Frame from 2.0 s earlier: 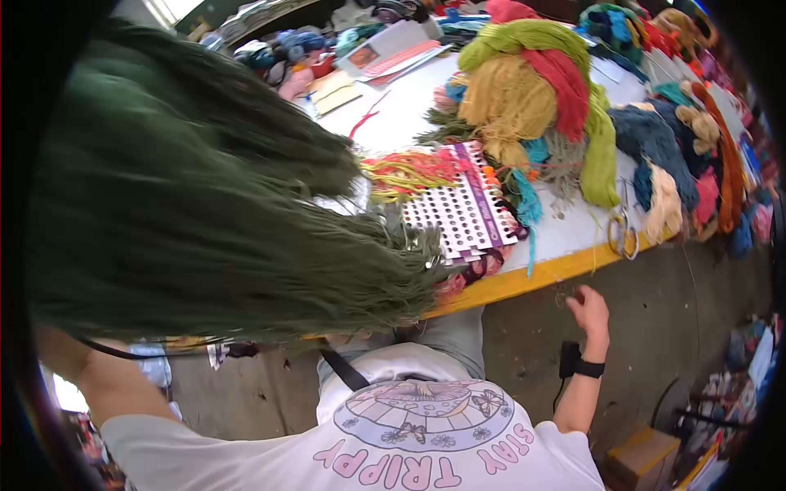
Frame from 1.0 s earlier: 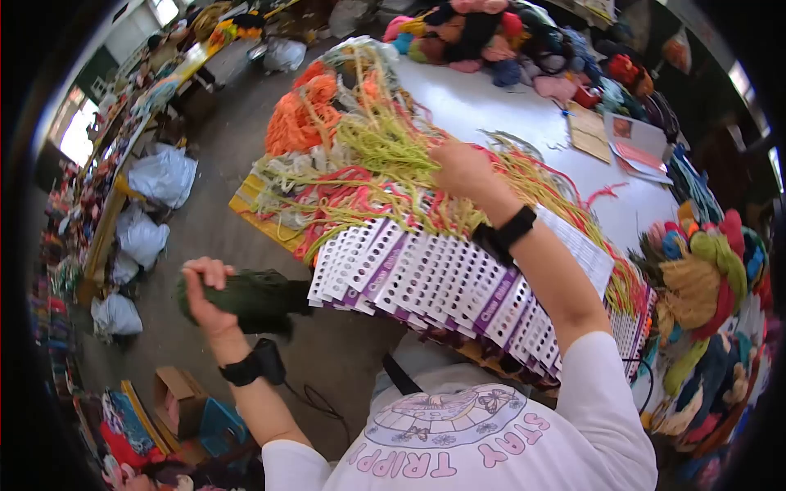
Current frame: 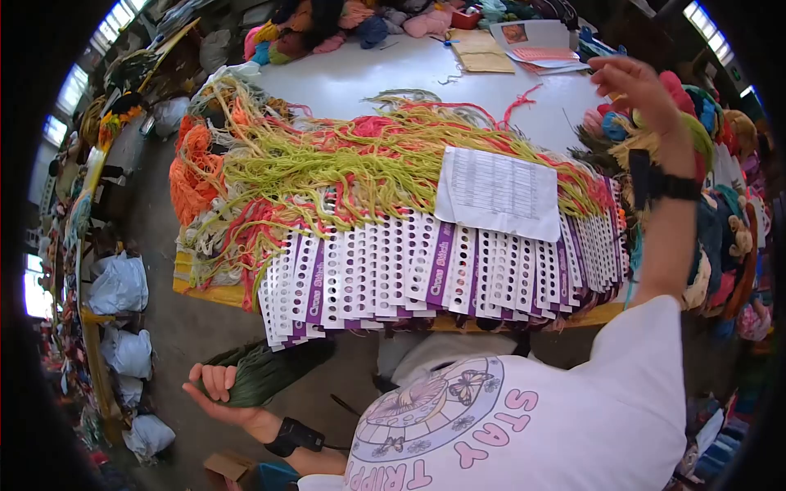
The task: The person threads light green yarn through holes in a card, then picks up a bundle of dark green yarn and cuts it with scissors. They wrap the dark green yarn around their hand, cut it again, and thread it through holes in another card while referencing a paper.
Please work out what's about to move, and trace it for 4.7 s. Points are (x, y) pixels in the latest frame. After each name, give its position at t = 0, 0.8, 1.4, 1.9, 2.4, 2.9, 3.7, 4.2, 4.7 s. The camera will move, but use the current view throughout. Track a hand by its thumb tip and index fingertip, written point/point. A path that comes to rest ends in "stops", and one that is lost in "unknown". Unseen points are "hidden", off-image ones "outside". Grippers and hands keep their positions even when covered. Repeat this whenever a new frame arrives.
dark green yarn bundle: (260, 371) (304, 355) (295, 315) (282, 307) (287, 310) (286, 308) (286, 309) (287, 308) (283, 318)
printed paper sheet: (497, 193) (496, 194) (496, 194) (497, 193) (495, 192) (496, 191) (496, 192) (496, 193) (520, 171)
left hand: (185, 383)/(194, 380) (221, 350)/(236, 346) (283, 284)/(298, 284) (293, 281)/(301, 282) (305, 276)/(311, 278) (303, 277)/(309, 278) (303, 277)/(309, 280) (302, 277)/(310, 280) (299, 290)/(304, 286)
right hand: (605, 70)/(591, 66) (534, 162)/(534, 155) (538, 171)/(535, 167) (538, 170)/(535, 167) (538, 168)/(535, 166) (538, 169)/(535, 166) (537, 169)/(535, 166) (538, 168)/(536, 165) (574, 134)/(574, 128)

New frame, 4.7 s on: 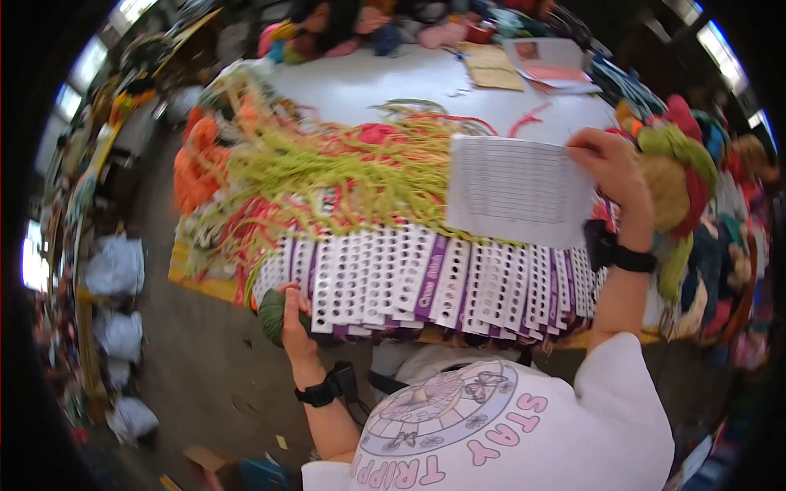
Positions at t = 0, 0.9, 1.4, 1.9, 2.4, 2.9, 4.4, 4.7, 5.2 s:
dark green yarn bundle: (271, 315) (182, 409) (205, 378) (196, 346) (200, 331) (204, 324) (205, 326) (205, 325) (250, 363)
printed paper sheet: (518, 189) (369, 186) stops
left hand: (290, 290)/(295, 287) (147, 412)/(152, 392) (176, 365)/(190, 340) (188, 327)/(206, 305) (196, 306)/(208, 291) (199, 299)/(216, 286) (207, 302)/(216, 289) (208, 301)/(219, 289) (196, 396)/(199, 381)
right hand: (575, 154)/(575, 149) (258, 323)/(248, 313) (224, 301)/(226, 288) (215, 305)/(220, 307) (222, 297)/(226, 294) (228, 296)/(230, 293) (232, 307)/(229, 299) (230, 311)/(227, 304) (489, 34)/(486, 32)

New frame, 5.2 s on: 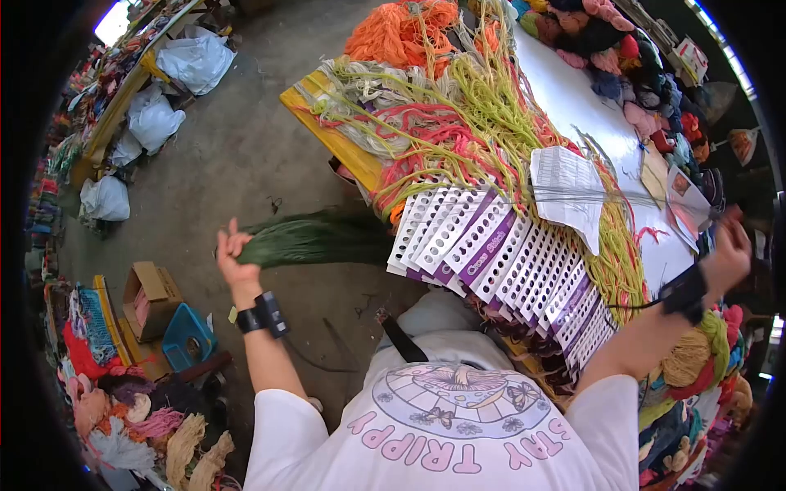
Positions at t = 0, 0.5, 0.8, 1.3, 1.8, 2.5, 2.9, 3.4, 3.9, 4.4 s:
dark green yarn bundle: (307, 239) (267, 249) (368, 193) (369, 194) (361, 198) (376, 192) (364, 213) (321, 217) (264, 225) (331, 228)
dark green yarn strand: (614, 196) (532, 197) (525, 201) (523, 201) (520, 201) (523, 200) (517, 199) (352, 191) hidden hidden
left hand: (220, 232)/(233, 218) (334, 192)/(348, 203) (406, 190)/(411, 188) (404, 191)/(405, 196) (409, 197)/(406, 198) (407, 188)/(415, 190) (365, 183)/(379, 181) (280, 178)/(281, 184) (336, 190)/(339, 186) (294, 194)/(304, 197)
right hand: (720, 206)/(719, 202) (412, 164)/(421, 168) (421, 164)/(405, 184) (420, 186)/(424, 181) (421, 187)/(427, 183) (419, 196)/(419, 186) (418, 192)/(423, 190) (411, 200)/(425, 173) (413, 204)/(423, 178) (419, 196)/(425, 179)

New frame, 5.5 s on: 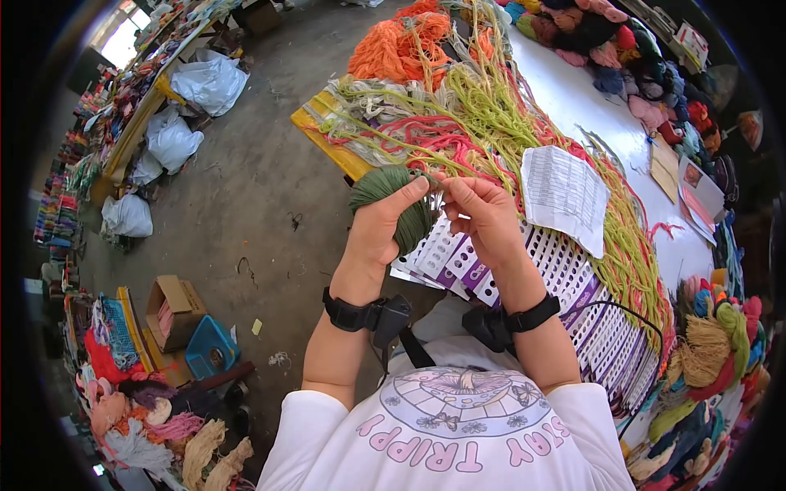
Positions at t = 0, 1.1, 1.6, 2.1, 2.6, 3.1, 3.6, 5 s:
dark green yarn bundle: (391, 196) (324, 228) (323, 220) (387, 193) (381, 197) (386, 200) (383, 201) (259, 245)
dark green yarn strand: hidden (564, 194) (534, 212) (537, 210) (531, 207) (536, 205) (533, 207) (546, 200)
left hand: (421, 178)/(434, 174) (240, 210)/(253, 196) (425, 199)/(428, 199) (425, 197)/(425, 202) (422, 195)/(424, 193) (423, 193)/(433, 204) (419, 188)/(423, 188) (315, 199)/(330, 191)
right hand: (455, 181)/(441, 184) (713, 210)/(711, 197) (434, 191)/(421, 199) (435, 199)/(437, 196) (435, 197)/(436, 189) (443, 193)/(451, 187) (429, 214)/(435, 210) (466, 170)/(446, 179)

